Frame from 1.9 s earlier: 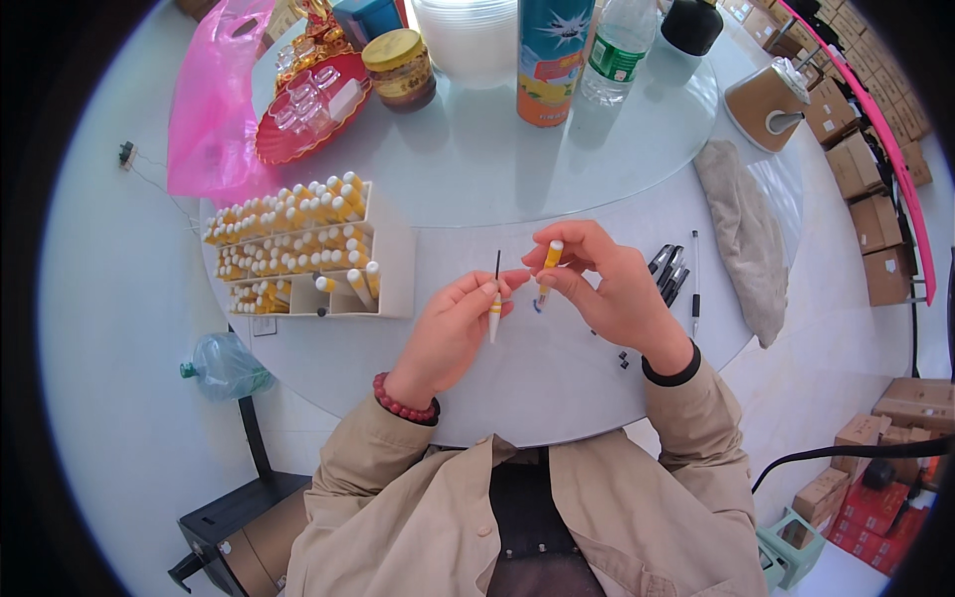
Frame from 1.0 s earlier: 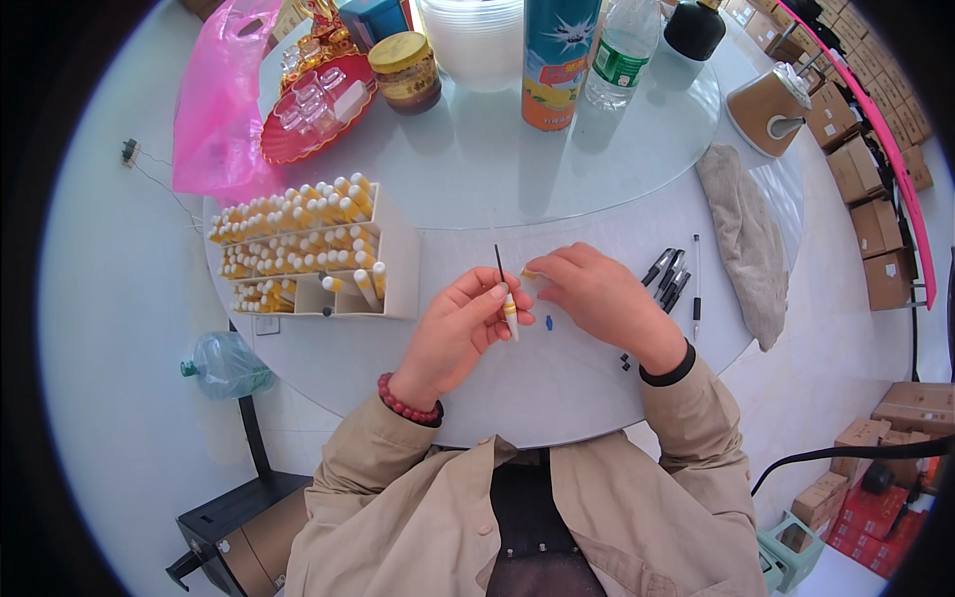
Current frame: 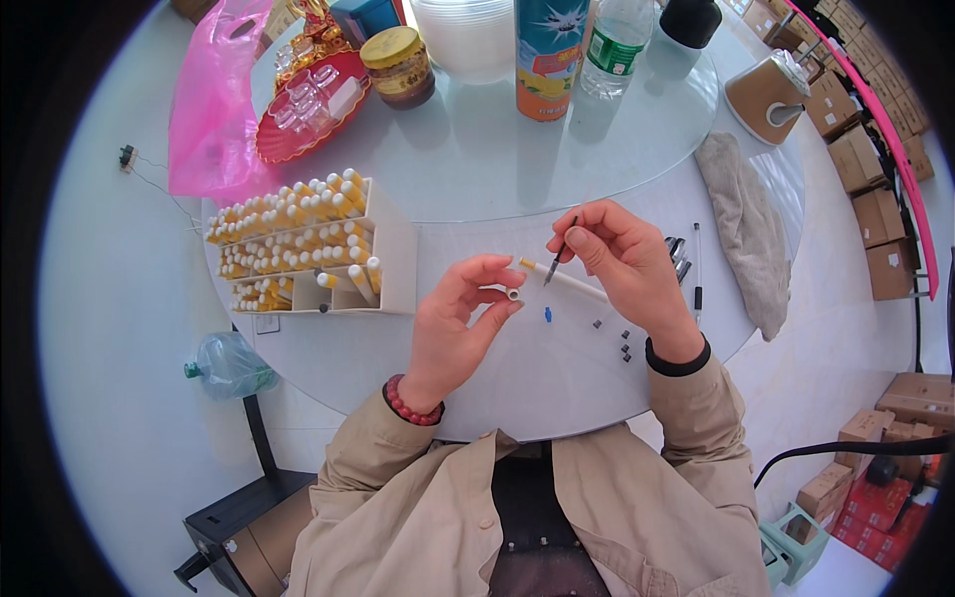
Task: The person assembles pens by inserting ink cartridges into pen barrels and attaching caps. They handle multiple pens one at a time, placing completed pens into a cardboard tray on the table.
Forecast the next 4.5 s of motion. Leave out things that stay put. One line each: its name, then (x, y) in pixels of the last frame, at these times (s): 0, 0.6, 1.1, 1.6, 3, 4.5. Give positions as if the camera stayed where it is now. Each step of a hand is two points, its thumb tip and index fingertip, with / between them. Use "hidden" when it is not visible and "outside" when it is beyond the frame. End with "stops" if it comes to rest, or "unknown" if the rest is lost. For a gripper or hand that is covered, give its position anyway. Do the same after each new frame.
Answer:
white tapered pen tip section: (509, 293) (505, 282) (520, 305) (517, 308) (501, 312) hidden
thin black ink refill: (560, 252) (557, 257) (560, 251) (527, 277) (489, 263) hidden
clear tube with blue end: (548, 313) (548, 313) (548, 313) (548, 313) hidden (555, 270)
left hand: (513, 307)/(506, 257) (501, 289)/(497, 250) (515, 303)/(513, 259) (515, 303)/(514, 261) (487, 270)/(516, 262) unknown
right hand: (570, 231)/(561, 231) (564, 239)/(557, 237) (569, 232)/(560, 232) (538, 284)/(534, 279) (549, 311)/(543, 307) (571, 263)/(557, 260)

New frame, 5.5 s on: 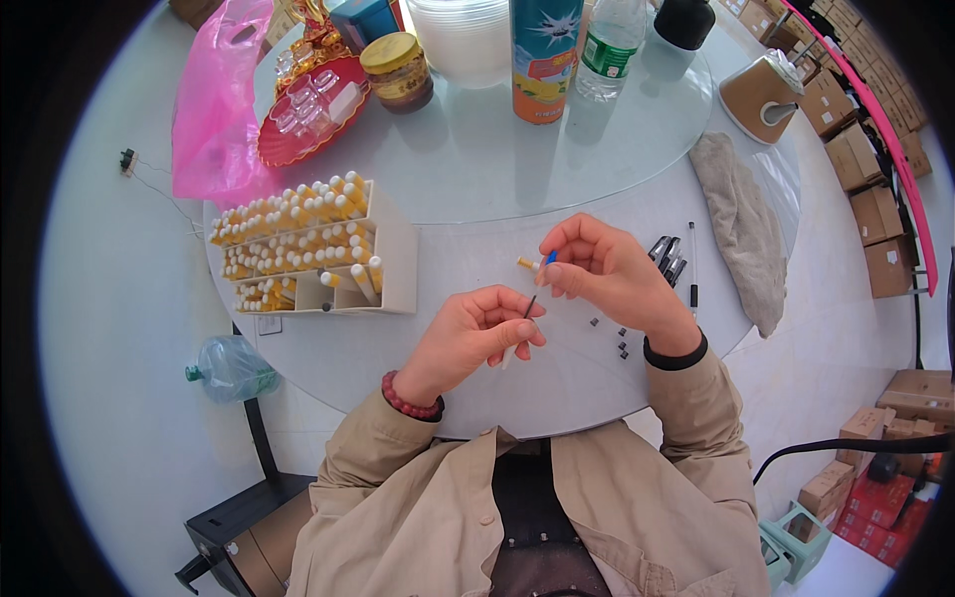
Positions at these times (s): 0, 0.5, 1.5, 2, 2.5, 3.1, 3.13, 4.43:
white pen barrel with yellow clip: (533, 267) (533, 267) (598, 204) (559, 243) (543, 259) (545, 260) (545, 260) (537, 270)
left hand: (528, 323)/(537, 314) (523, 312)/(530, 307) (524, 312)/(538, 311) (523, 312)/(535, 296) (520, 323)/(524, 272) (513, 320)/(525, 277) (513, 319)/(524, 276) (515, 314)/(532, 304)
right hand: (550, 270)/(547, 254) (547, 268)/(544, 248) (619, 184)/(608, 160) (572, 224)/(557, 199) (554, 240)/(540, 226) (556, 239)/(541, 226) (557, 238)/(542, 223) (547, 249)/(537, 204)

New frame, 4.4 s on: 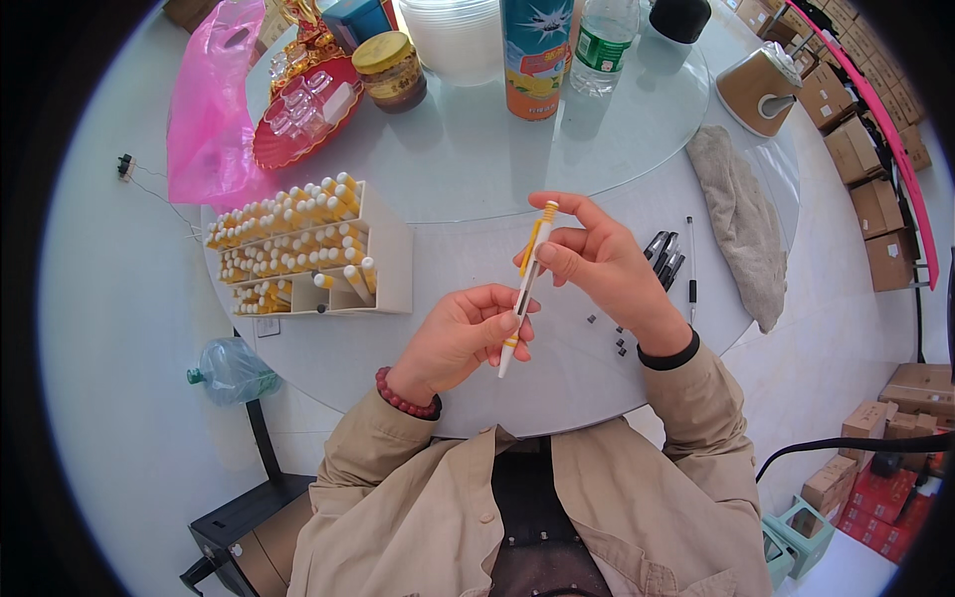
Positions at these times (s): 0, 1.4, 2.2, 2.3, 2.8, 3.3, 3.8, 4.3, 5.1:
white pen barrel with yellow clip: (533, 267) (450, 277) (516, 263) (513, 270) (506, 279) stops
white tapered pen tip section: (506, 360) (530, 268) (578, 228) (579, 235) (578, 233) (593, 214) (592, 215) (574, 232) (571, 229)
left hand: (511, 312)/(529, 302) (478, 278)/(492, 262) (503, 296)/(494, 273) (503, 295)/(485, 257) (507, 297)/(504, 270) (504, 297)/(491, 273) (498, 290)/(487, 271) (497, 289)/(484, 270) (498, 290)/(495, 275)
right hand: (542, 247)/(531, 201) (514, 285)/(511, 261) (550, 246)/(556, 235) (547, 255)/(551, 242) (547, 261)/(541, 251) (565, 230)/(557, 240) (559, 233)/(553, 238) (550, 247)/(533, 216) (554, 246)/(545, 227)

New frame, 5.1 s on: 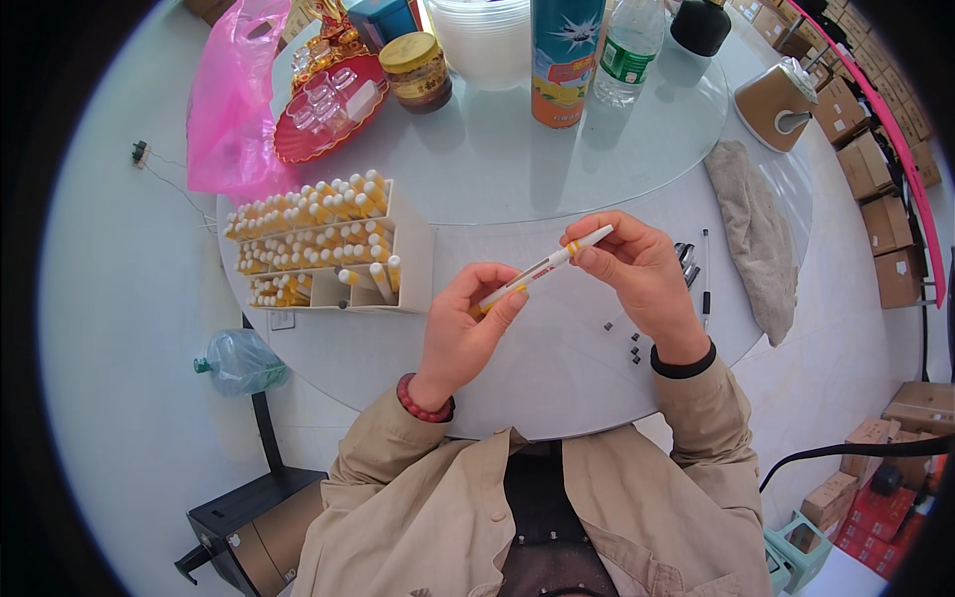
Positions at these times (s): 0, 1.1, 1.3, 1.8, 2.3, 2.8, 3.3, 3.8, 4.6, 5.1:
white pen barrel with yellow clip: (521, 282) (517, 299) (515, 299) (516, 299) (514, 301) (531, 297) (529, 306) (532, 300) (513, 294) (504, 297)
white tapered pen tip section: (592, 237) (583, 253) (585, 254) (578, 263) (575, 264) (569, 262) (565, 273) (573, 251) (587, 234) (537, 295)
thin black ink refill: hidden hidden hidden hidden hidden hidden hidden (550, 281) (588, 280) (583, 286)
left hand: (518, 294)/(516, 279) (532, 317)/(518, 288) (528, 305)/(524, 286) (527, 307)/(524, 295) (527, 306)/(524, 295) (526, 302)/(541, 306) (534, 314)/(543, 308) (529, 305)/(541, 300) (519, 300)/(517, 271) (513, 308)/(507, 285)
right hand: (576, 253)/(567, 234) (561, 264)/(569, 264) (560, 268)/(569, 264) (562, 285)/(557, 266) (555, 284)/(555, 271) (551, 278)/(550, 269) (545, 290)/(549, 283) (559, 260)/(558, 258) (578, 247)/(583, 246) (541, 308)/(547, 303)

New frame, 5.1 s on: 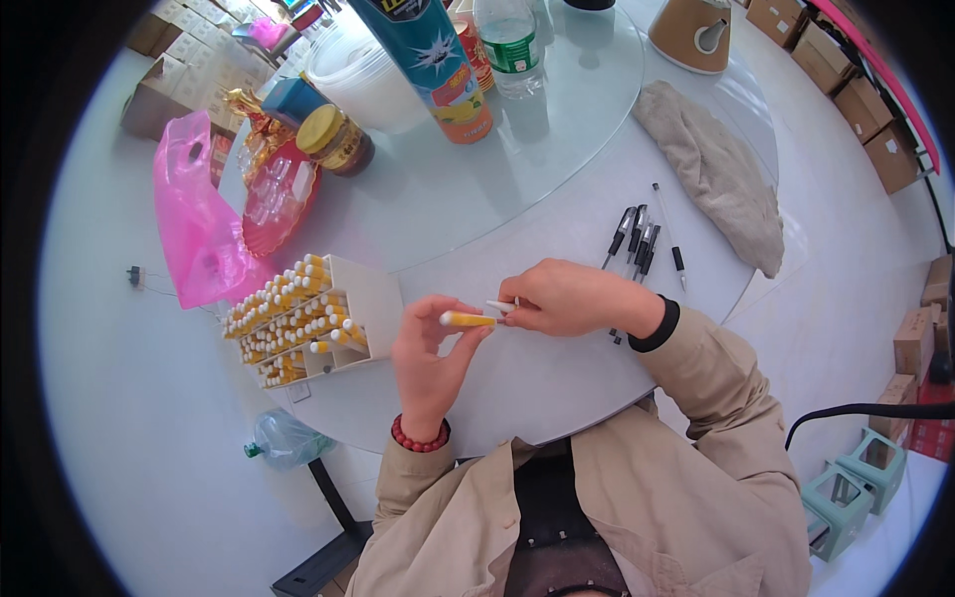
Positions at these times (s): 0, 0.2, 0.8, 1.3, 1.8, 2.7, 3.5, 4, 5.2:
white pen barrel with yellow clip: (469, 319) (493, 309) (489, 354) (431, 315) (446, 315) (424, 309) (421, 309) (445, 307) (442, 301)
white tapered pen tip section: (504, 306) (508, 305) (500, 257) (537, 198) (539, 237) (539, 253) (517, 313) (525, 304) (531, 318)
thin black ink refill: (540, 286) (539, 289) (535, 298) (519, 258) (502, 287) (494, 281) (484, 313) (494, 295) (507, 312)
clear tube with blue end: hidden (520, 339) (503, 360) (471, 318) (489, 321) (462, 306) (442, 304) (455, 273) (462, 302)
left hand: (481, 327)/(467, 308) (494, 328)/(481, 306) (503, 367)/(504, 344) (467, 324)/(465, 314) (486, 328)/(480, 316) (445, 307)/(458, 302) (404, 312)/(447, 294) (416, 291)/(450, 278) (423, 294)/(444, 267)
right hand: (510, 318)/(518, 310) (505, 322)/(513, 312) (502, 276)/(510, 271) (522, 216)/(511, 210) (517, 265)/(512, 248) (521, 274)/(514, 265) (503, 324)/(494, 309) (510, 314)/(498, 299) (532, 328)/(519, 312)

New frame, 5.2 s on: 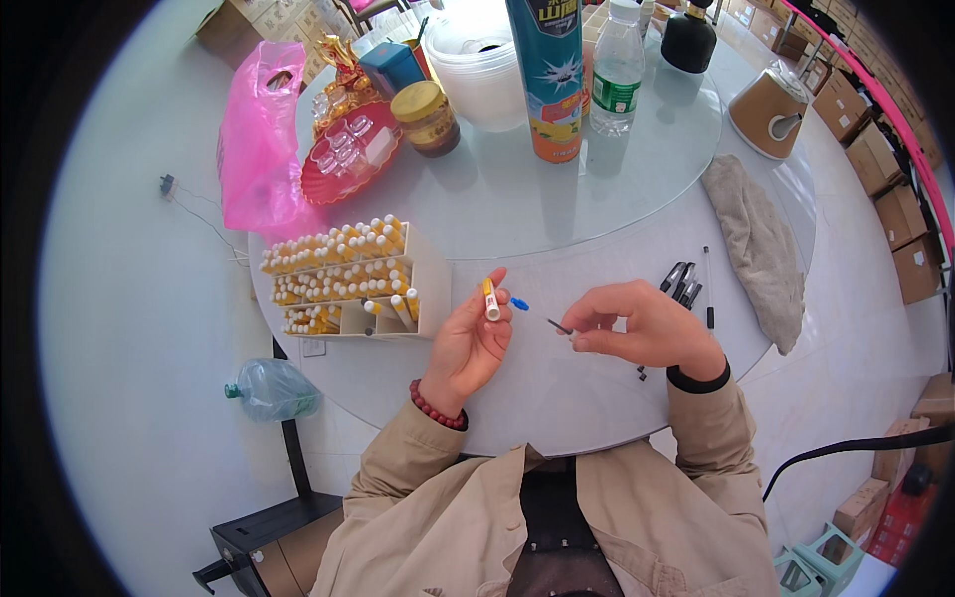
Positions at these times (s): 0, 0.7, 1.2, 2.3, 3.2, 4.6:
white tapered pen tip section: (579, 336) (596, 338) hidden (557, 311) (569, 307) (554, 309)
clear tube with blue end: (519, 304) (538, 314) hidden hidden hidden hidden
left hand: (476, 288)/(500, 268) (461, 286)/(449, 249) (492, 303)/(470, 263) (478, 297)/(457, 275) (477, 294)/(461, 276) (487, 296)/(468, 276)
right hand: (578, 346)/(568, 328) (596, 349)/(590, 334) (572, 335)/(564, 319) (559, 319)/(562, 303) (559, 309)/(559, 306) (557, 318)/(564, 313)

